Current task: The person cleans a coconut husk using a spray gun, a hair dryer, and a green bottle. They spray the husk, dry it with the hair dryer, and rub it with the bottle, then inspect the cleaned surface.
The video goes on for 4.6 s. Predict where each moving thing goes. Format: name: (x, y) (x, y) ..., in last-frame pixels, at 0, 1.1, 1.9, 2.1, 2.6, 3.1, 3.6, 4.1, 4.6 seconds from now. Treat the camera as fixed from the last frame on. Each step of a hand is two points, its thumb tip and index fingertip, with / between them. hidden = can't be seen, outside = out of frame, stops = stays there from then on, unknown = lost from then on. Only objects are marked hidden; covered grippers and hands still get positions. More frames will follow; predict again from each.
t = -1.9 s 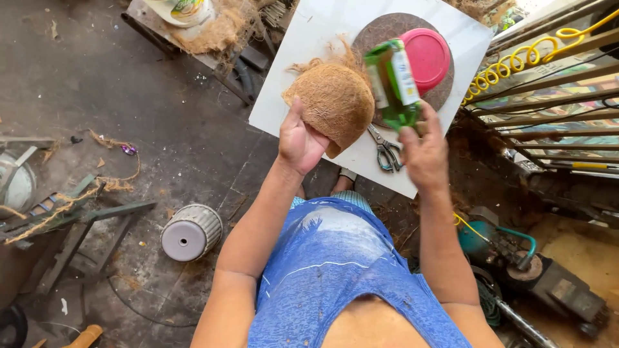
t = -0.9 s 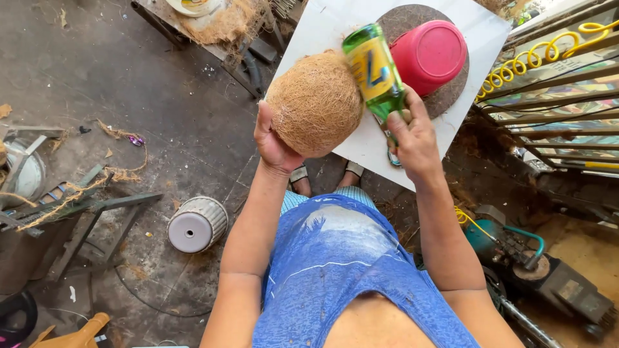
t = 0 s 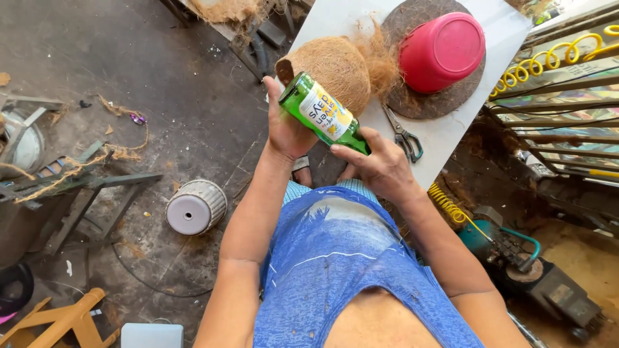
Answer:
brown coconut fiber bowl: (331, 72) (310, 83) (293, 114) (298, 106) (299, 113) (316, 78) (309, 108) (298, 94) (280, 97)
green glass bottle: (323, 113) (325, 130) (345, 93) (365, 82) (370, 70) (302, 104) (391, 69) (391, 76) (353, 81)
left hand: (263, 82)/(323, 74) (257, 102)/(326, 109) (281, 116)/(284, 93) (282, 118)/(284, 94) (282, 118)/(298, 102) (285, 112)/(300, 98) (261, 103)/(287, 83) (229, 116)/(278, 79) (234, 103)/(280, 72)
right hand: (345, 165)/(336, 148) (355, 161)/(368, 127) (391, 104)/(377, 132) (381, 128)/(381, 122) (401, 101)/(378, 107) (335, 151)/(328, 129) (358, 113)/(360, 105) (347, 124)/(355, 116) (372, 125)/(368, 97)

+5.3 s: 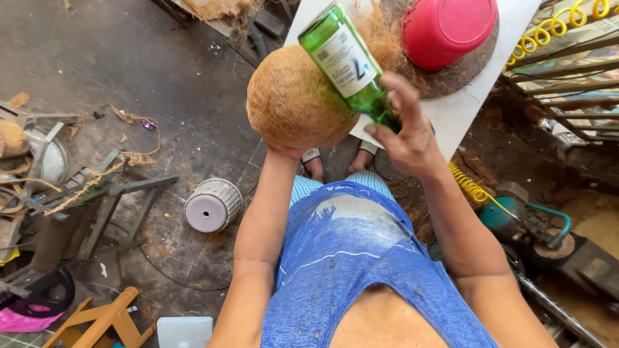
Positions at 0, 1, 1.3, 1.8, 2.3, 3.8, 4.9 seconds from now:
brown coconut fiber bowl: (295, 99) (332, 92) (354, 86) (336, 95) (331, 84) (329, 109) (345, 129)
green glass bottle: (348, 66) (382, 75) (336, 104) (400, 74) (343, 102) (334, 151) (405, 65)
left hand: (264, 100)/(296, 78) (278, 91)/(333, 72) (303, 94)/(330, 90) (306, 89)/(324, 81) (290, 93)/(313, 80) (256, 115)/(325, 104) (339, 164)/(345, 130)
right hand: (367, 123)/(390, 71) (386, 131)/(399, 100) (367, 151)/(367, 118) (415, 119)/(414, 99) (384, 137)/(379, 124) (374, 166)/(376, 139) (429, 93)/(413, 113)

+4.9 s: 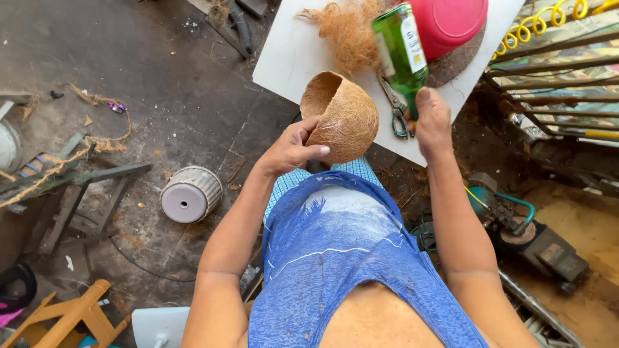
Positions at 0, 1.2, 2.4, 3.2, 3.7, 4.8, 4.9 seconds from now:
brown coconut fiber bowl: (340, 118) (357, 100) (346, 36) (322, 29) (309, 26) (303, 27) (301, 33)
green glass bottle: (401, 53) (423, 13) outside stops
left hand: (333, 154)/(340, 119) (349, 115)/(363, 90) (363, 89)/(287, 43) (371, 73)/(324, 50) (352, 69)/(321, 52) (333, 65)/(250, 38) (309, 65)/(246, 43)
right hand: (423, 83)/(406, 104) (416, 17)/(424, 2) (411, 26)/outside (365, 26)/(363, 8) (354, 30)/(351, 31) outside outside

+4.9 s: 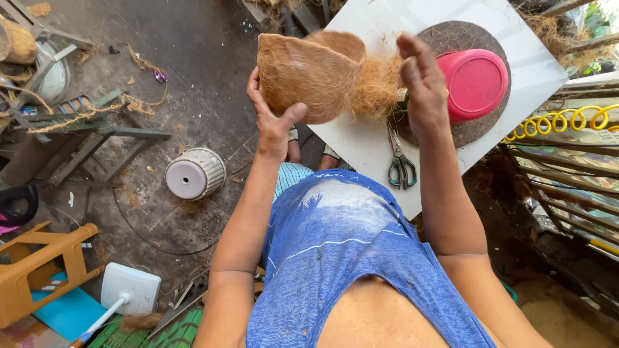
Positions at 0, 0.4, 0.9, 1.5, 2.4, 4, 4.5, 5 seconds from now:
brown coconut fiber bowl: (308, 75) (333, 81) (343, 83) (347, 79) (328, 92) (322, 73) (329, 68) (333, 57)
left hand: (304, 105)/(260, 69) (285, 98)/(304, 84) (296, 110)/(288, 81) (305, 114)/(308, 87) (277, 90)/(290, 67) (319, 70)/(285, 40) (324, 70)/(285, 35) (342, 106)/(281, 47)
right hand: (403, 63)/(399, 39) (380, 95)/(393, 55) (413, 81)/(395, 60) (374, 99)/(391, 61) (389, 104)/(389, 89) unknown

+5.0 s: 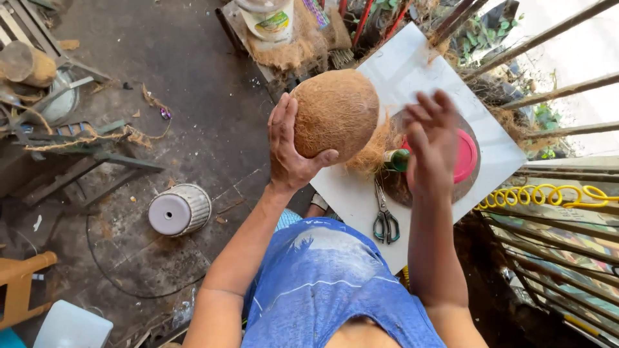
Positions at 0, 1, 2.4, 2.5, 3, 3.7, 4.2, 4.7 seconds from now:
brown coconut fiber bowl: (334, 114) (343, 127) (459, 147) (451, 145) (440, 108) (350, 137) (338, 155) (339, 167)
green glass bottle: (398, 159) (398, 159) (398, 159) (398, 159) (398, 159) (400, 159) (403, 180) (362, 151)
left hand: (338, 154)/(291, 102) (347, 178)/(310, 131) (439, 145)/(437, 86) (434, 145)/(428, 90) (369, 157)/(364, 145) (336, 130)/(348, 124) (333, 139)/(344, 139) (318, 137)/(358, 150)
right hand: (413, 133)/(431, 101) (377, 140)/(383, 100) (514, 191)/(480, 151) (504, 187)/(476, 149) (487, 162)/(458, 138) (403, 163)/(410, 150) (404, 194)/(417, 180) (371, 190)/(379, 162)

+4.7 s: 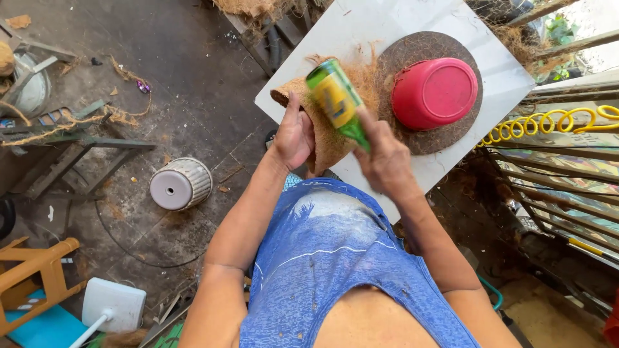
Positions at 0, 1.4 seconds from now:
brown coconut fiber bowl: (317, 121) (241, 81)
green glass bottle: (339, 100) (406, 140)
left hand: (288, 89)/(337, 98) (278, 105)/(273, 91)
right hand: (353, 142)/(358, 109) (412, 130)/(427, 124)

